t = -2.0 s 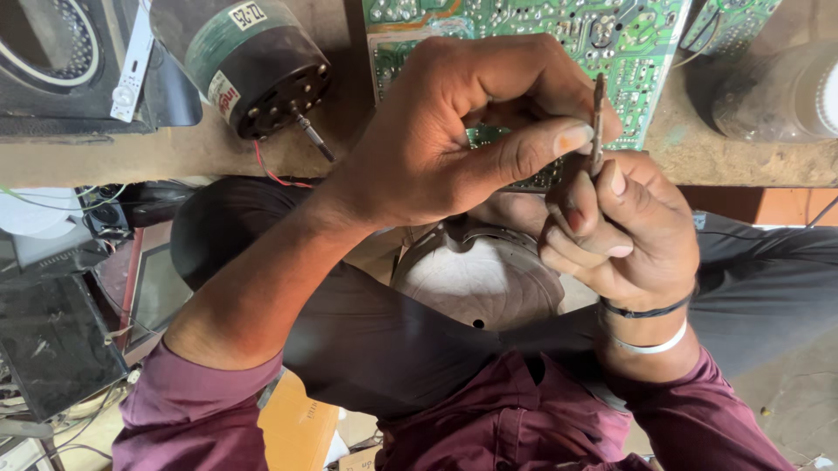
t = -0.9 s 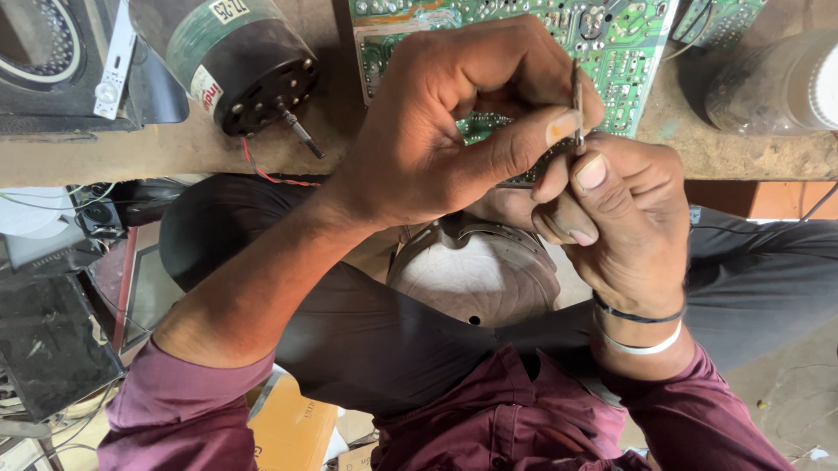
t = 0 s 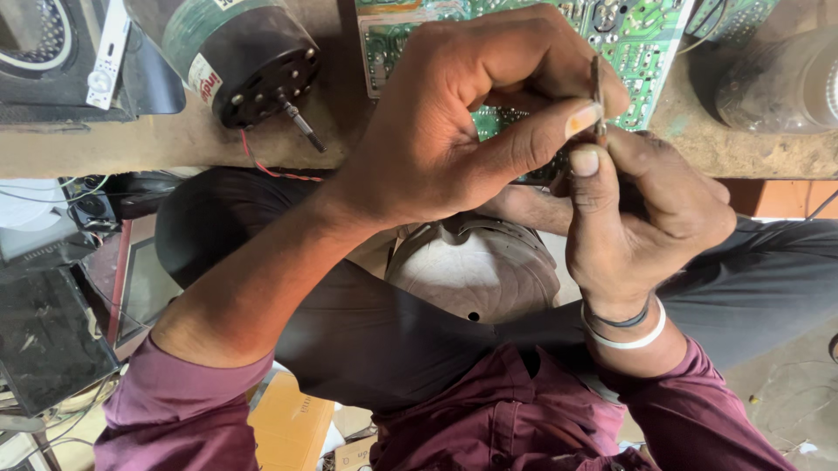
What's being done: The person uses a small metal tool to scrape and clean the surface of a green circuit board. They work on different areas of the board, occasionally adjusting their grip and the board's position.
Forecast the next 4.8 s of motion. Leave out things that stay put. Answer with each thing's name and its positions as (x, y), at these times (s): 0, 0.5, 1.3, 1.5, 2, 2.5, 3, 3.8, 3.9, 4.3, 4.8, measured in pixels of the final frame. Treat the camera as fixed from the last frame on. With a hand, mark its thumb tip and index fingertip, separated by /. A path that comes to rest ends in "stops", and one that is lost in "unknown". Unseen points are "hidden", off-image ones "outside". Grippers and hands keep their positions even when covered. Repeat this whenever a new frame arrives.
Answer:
thin metal scraping tool: (598, 102) (594, 104) (595, 92) (593, 93) (600, 82) (581, 86) (589, 88) (576, 83) (578, 84) (591, 85) (590, 71)
left hand: (587, 114)/(571, 124) (572, 120)/(572, 121) (568, 102)/(571, 120) (568, 99)/(573, 122) (562, 90)/(562, 100) (563, 95)/(540, 110) (561, 91)/(555, 102) (546, 115)/(527, 121) (551, 117)/(535, 117) (560, 99)/(546, 112) (561, 91)/(537, 103)
right hand: (582, 146)/(588, 143) (616, 153)/(563, 186) (620, 150)/(578, 204) (619, 151)/(582, 205) (626, 135)/(585, 186) (605, 140)/(561, 177) (615, 134)/(579, 194) (603, 139)/(558, 200) (602, 139)/(564, 203) (605, 139)/(598, 219) (607, 135)/(600, 214)

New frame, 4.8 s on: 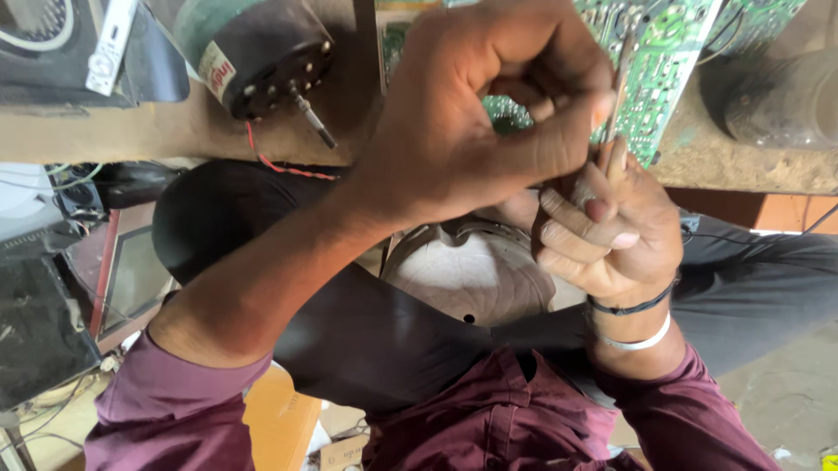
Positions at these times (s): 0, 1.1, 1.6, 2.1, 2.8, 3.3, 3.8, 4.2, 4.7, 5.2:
thin metal scraping tool: (618, 86) (591, 105) (583, 107) (581, 110) (593, 104) (597, 111) (606, 110) (613, 100) (604, 100) (592, 112)
left hand: (596, 105)/(569, 115) (570, 71)/(566, 76) (577, 98)/(560, 83) (576, 72)/(553, 97) (571, 63)/(555, 87) (520, 37)/(518, 90) (567, 60)/(564, 53) (589, 80)/(563, 83) (584, 72)/(564, 82) (574, 82)/(555, 101)
right hand: (625, 149)/(615, 227) (621, 151)/(564, 198) (601, 159)/(551, 197) (611, 159)/(563, 217) (616, 151)/(578, 183) (617, 153)/(582, 192) (630, 161)/(592, 181) (616, 152)/(616, 163) (593, 144)/(628, 158) (594, 174)/(598, 172)

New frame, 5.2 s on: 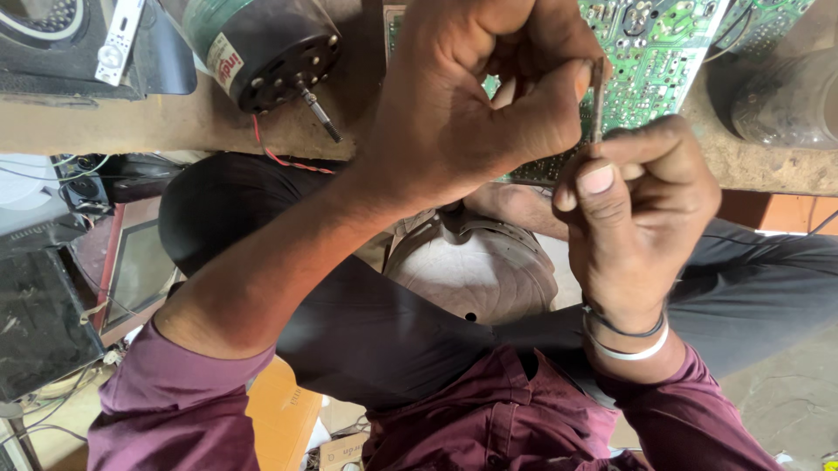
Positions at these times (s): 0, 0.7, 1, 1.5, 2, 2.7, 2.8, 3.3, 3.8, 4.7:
thin metal scraping tool: (598, 105) (598, 98) (575, 96) (577, 105) (598, 101) (589, 116) (586, 114) (582, 106) (584, 106) (581, 127)
left hand: (581, 73)/(561, 93) (582, 69)/(554, 76) (563, 69)/(520, 84) (563, 71)/(537, 76) (593, 71)/(566, 74) (592, 74)/(575, 69) (588, 75)/(573, 74) (583, 69)/(562, 79) (584, 73)/(555, 85) (579, 79)/(552, 91)
right hand: (600, 168)/(603, 167) (591, 145)/(614, 152) (575, 147)/(585, 147) (578, 155)/(585, 152) (618, 151)/(588, 162) (610, 149)/(571, 168) (605, 152)/(569, 164) (602, 153)/(573, 163) (602, 147)/(574, 165) (606, 151)/(564, 177)

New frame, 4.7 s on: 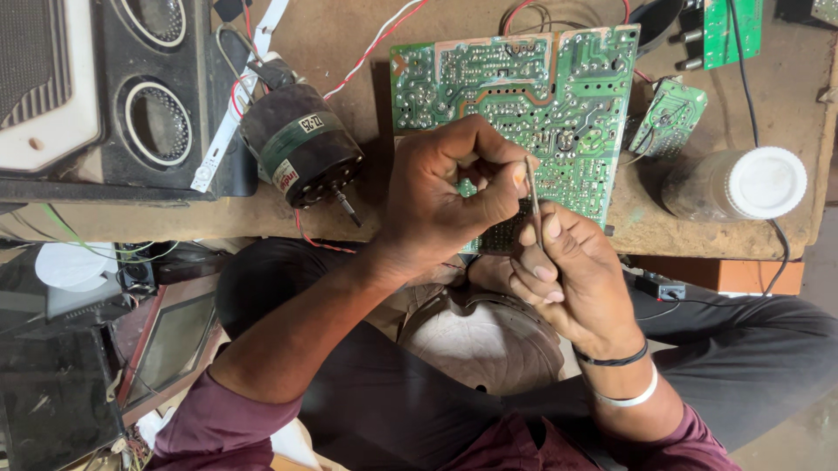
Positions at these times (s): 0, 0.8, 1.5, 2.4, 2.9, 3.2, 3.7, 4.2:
left hand: (524, 173)/(508, 181) (520, 185)/(505, 192) (518, 191)/(502, 191) (526, 201)/(526, 203) (528, 197)/(519, 201) stops
right hand: (558, 219)/(531, 239) (556, 224)/(534, 249) (561, 229)/(539, 239) (569, 247)/(542, 281) (549, 241)/(523, 259) (549, 239)/(522, 261) (563, 233)/(546, 276) (570, 237)/(552, 281)

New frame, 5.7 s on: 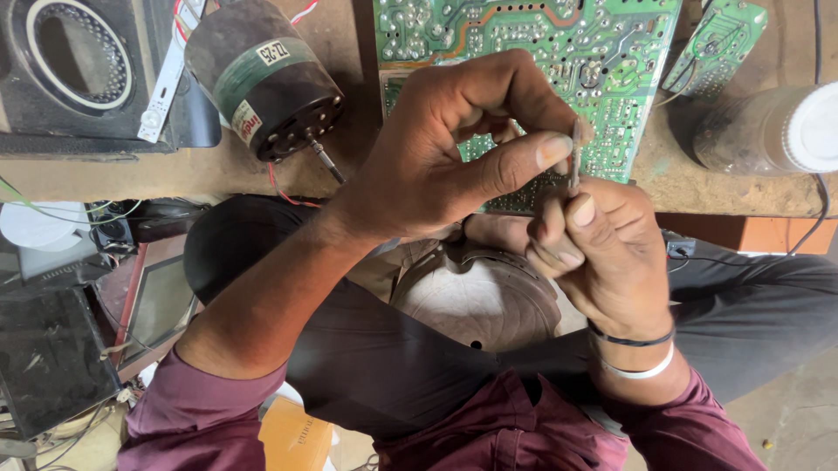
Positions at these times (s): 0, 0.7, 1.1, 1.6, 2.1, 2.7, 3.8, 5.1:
thin metal scraping tool: (576, 157) (574, 150) (578, 148) (585, 144) (583, 138) stops
left hand: (553, 146)/(551, 149) (554, 151)/(548, 146) (561, 152)/(551, 143) (570, 143)/(559, 138) (570, 133)/(557, 131) (565, 134)/(545, 138) (564, 130)/(554, 127) (562, 134)/(547, 141)
right hand: (592, 206)/(553, 243) (576, 197)/(543, 225) (577, 196)/(544, 222) (581, 188)/(551, 212) (582, 189)/(548, 219) (594, 188)/(550, 229) (574, 183)/(540, 199) (564, 179)/(559, 170)

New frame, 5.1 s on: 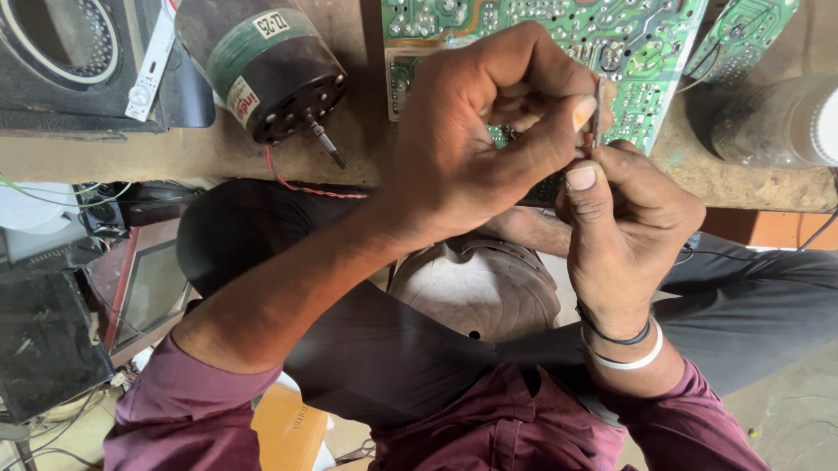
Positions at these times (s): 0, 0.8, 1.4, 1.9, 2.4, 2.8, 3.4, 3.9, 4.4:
thin metal scraping tool: (597, 118) (604, 105) (580, 120) (581, 111) (584, 127) (598, 152) (578, 151) (584, 142) (598, 128)
left hand: (578, 116)/(561, 124) (592, 115)/(574, 114) (570, 102)/(555, 115) (566, 99)/(558, 118) (570, 104)/(572, 111) (581, 125)/(586, 119) (571, 97)/(561, 125) (567, 114)/(581, 92) (535, 65)/(543, 25)
right hand: (575, 166)/(568, 157) (614, 164)/(554, 197) (590, 167)/(539, 198) (600, 170)/(563, 214) (606, 163)/(571, 220) (623, 160)/(572, 240) (607, 173)/(564, 211) (615, 172)/(569, 210) (618, 168)/(576, 207)

